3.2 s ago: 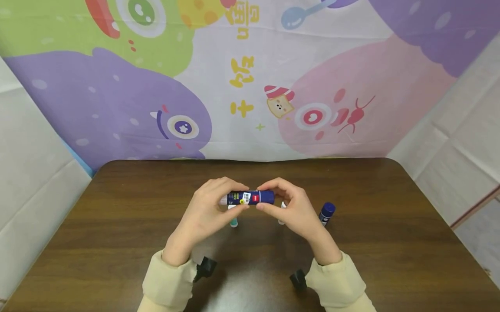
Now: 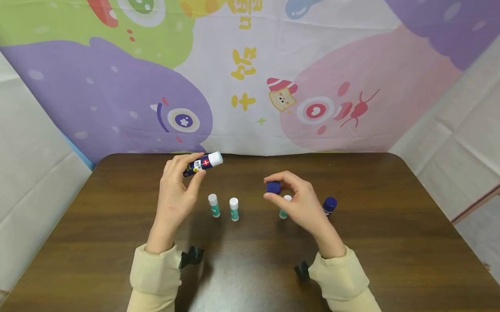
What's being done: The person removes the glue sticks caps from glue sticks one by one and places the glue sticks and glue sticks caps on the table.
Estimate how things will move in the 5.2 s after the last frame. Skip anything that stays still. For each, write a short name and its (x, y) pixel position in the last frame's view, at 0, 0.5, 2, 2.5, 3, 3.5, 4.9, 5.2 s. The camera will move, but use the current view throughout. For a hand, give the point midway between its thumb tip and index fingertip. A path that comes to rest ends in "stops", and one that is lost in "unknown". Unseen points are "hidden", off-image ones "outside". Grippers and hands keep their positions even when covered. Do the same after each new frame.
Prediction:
large navy glue stick: (202, 165) (197, 170) (201, 192) stops
navy glue stick cap: (273, 187) (258, 191) (247, 198) (249, 198) (249, 199) (248, 199) hidden hidden
left hand: (204, 163) (202, 165) (202, 188) (204, 188) (204, 188) (206, 192) (197, 185) (204, 185)
right hand: (262, 187) (248, 191) (241, 197) (245, 196) (245, 198) (246, 197) (229, 200) (229, 202)

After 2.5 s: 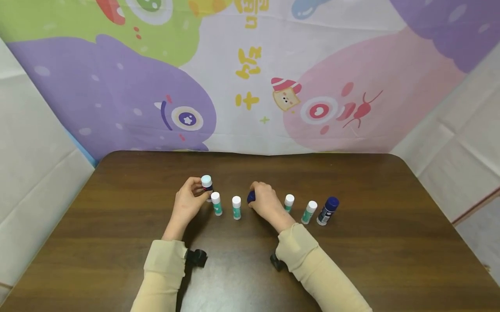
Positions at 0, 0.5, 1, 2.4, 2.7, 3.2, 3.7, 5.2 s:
small green glue stick: (237, 211) (237, 211) (237, 211) (237, 211) (236, 212) (238, 213) (239, 209) (234, 199)
white glue stick cap: (236, 201) (236, 201) (236, 201) (236, 201) (236, 201) (239, 202) (243, 199) (249, 197)
left hand: (207, 187) (207, 186) (208, 191) (200, 183) (207, 183) (216, 185) (229, 189) (241, 198)
right hand: (248, 194) (247, 196) (248, 196) (232, 198) (232, 200) (236, 203) (239, 199) (242, 196)

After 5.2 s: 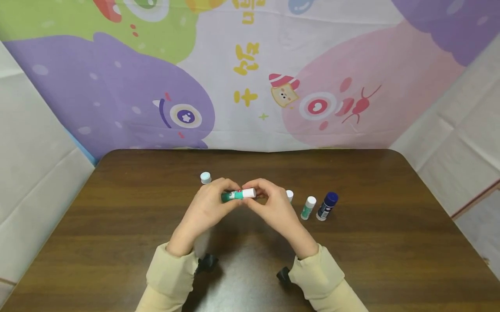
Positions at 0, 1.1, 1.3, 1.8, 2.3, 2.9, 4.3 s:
small green glue stick: (233, 196) (232, 195) (232, 196) (233, 197) (233, 198) (225, 190) (194, 183)
white glue stick cap: (248, 193) (252, 195) (251, 195) (252, 196) (251, 196) (259, 192) (252, 199)
left hand: (240, 195) (240, 196) (240, 196) (240, 198) (239, 198) (229, 189) (194, 180)

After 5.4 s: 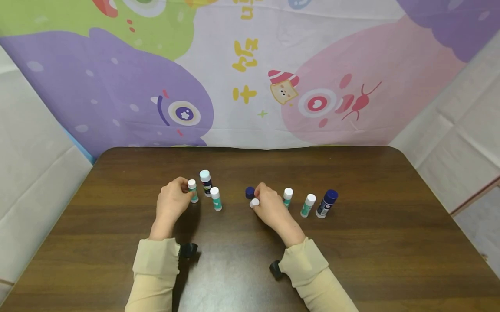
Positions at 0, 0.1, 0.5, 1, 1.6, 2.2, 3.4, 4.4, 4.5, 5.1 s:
white glue stick cap: (215, 192) (215, 192) (215, 192) (215, 192) (215, 192) (215, 192) (226, 196) (238, 194) stops
left hand: (192, 187) (192, 187) (193, 189) (187, 185) (178, 179) (194, 190) (215, 198) (223, 197) stops
right hand: (252, 197) (252, 199) (252, 200) (254, 200) (240, 194) (215, 191) (224, 196) (231, 193) stops

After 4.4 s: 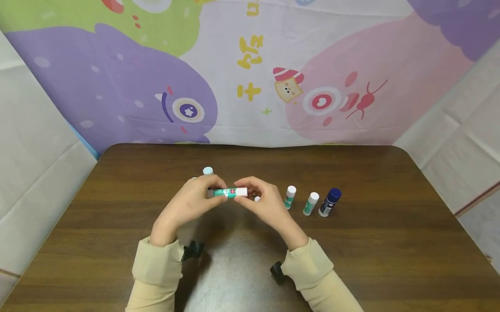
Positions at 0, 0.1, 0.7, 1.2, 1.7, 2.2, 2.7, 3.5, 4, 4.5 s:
small green glue stick: (223, 193) (224, 193) (222, 193) (226, 195) (223, 193) (216, 196) (213, 198) stops
left hand: (226, 194) (225, 194) (222, 194) (227, 196) (221, 194) (214, 196) stops

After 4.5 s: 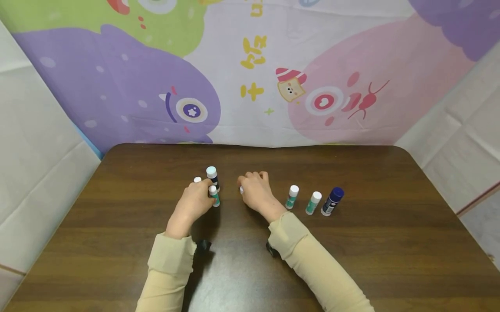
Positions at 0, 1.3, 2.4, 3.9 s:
small green glue stick: (291, 200) (291, 200) (279, 199) (257, 188)
white glue stick cap: (294, 190) hidden (284, 191) (273, 188)
left hand: (214, 193) (239, 188) (253, 194) (253, 190)
right hand: (240, 187) (277, 186) (274, 189) (261, 186)

